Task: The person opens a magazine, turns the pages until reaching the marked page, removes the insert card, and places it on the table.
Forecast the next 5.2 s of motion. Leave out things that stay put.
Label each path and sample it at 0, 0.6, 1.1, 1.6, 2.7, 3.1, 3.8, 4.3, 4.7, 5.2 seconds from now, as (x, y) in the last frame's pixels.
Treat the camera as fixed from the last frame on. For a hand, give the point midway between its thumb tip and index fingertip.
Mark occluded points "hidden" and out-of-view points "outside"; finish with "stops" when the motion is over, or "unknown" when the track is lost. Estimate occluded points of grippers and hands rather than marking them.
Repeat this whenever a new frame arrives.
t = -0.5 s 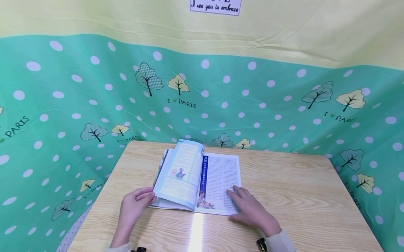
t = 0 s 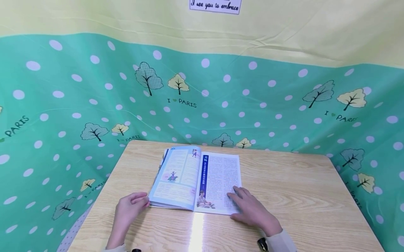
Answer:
right hand: (227, 207) (228, 206) (231, 199) (237, 192) (218, 188) (212, 189) (212, 189) (220, 193) (224, 194) (226, 205)

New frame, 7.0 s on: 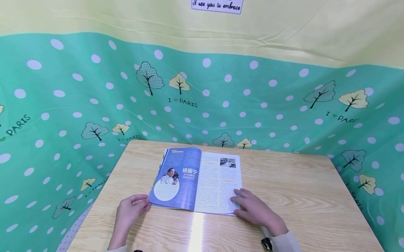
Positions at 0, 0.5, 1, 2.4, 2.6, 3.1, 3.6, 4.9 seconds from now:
left hand: (144, 201) (142, 199) (145, 196) (193, 195) (193, 195) (180, 193) (155, 195) (143, 202)
right hand: (230, 206) (238, 208) (232, 199) (211, 192) (211, 192) (220, 195) (224, 206) (228, 203)

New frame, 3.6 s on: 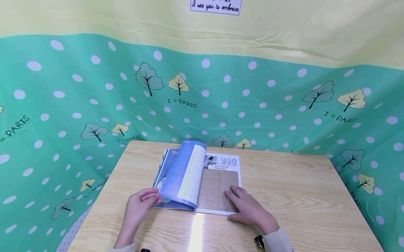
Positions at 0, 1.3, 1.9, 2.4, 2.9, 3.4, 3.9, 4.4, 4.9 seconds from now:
left hand: (155, 195) (143, 202) (142, 201) (151, 197) (170, 191) (191, 193) (194, 195) (184, 193) (167, 192)
right hand: (224, 206) (227, 203) (236, 192) (231, 190) (220, 189) (212, 191) (211, 190) (216, 190) (222, 196)

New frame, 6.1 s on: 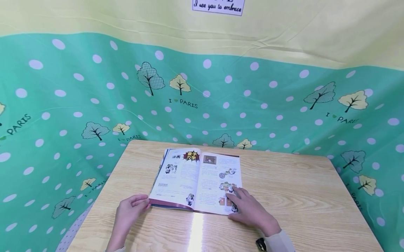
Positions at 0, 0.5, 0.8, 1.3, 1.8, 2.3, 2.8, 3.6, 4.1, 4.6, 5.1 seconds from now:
left hand: (144, 201) (143, 202) (143, 202) (142, 201) (148, 196) (167, 191) (183, 190) (192, 194) (170, 192) (153, 195) (147, 198)
right hand: (225, 207) (228, 202) (233, 194) (237, 196) (230, 190) (221, 188) (213, 191) (211, 192) (220, 196) (225, 202) (225, 206)

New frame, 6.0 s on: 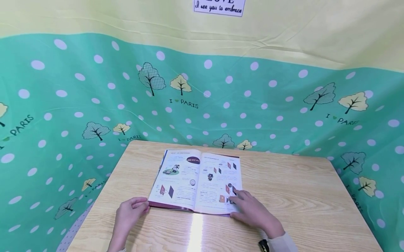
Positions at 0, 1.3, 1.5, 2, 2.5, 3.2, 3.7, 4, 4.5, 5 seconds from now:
left hand: (143, 204) (143, 201) (143, 200) (157, 195) (182, 191) (196, 195) (186, 193) (171, 193) (153, 195) (145, 199)
right hand: (227, 208) (239, 197) (238, 200) (229, 192) (216, 191) unknown

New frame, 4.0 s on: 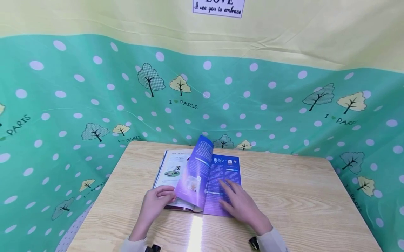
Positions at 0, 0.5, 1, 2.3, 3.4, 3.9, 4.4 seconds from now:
left hand: (171, 193) (153, 196) (145, 199) (143, 202) (170, 191) (191, 191) (198, 195)
right hand: (218, 193) (221, 198) (222, 206) (227, 202) (225, 189) (215, 189) (215, 189)

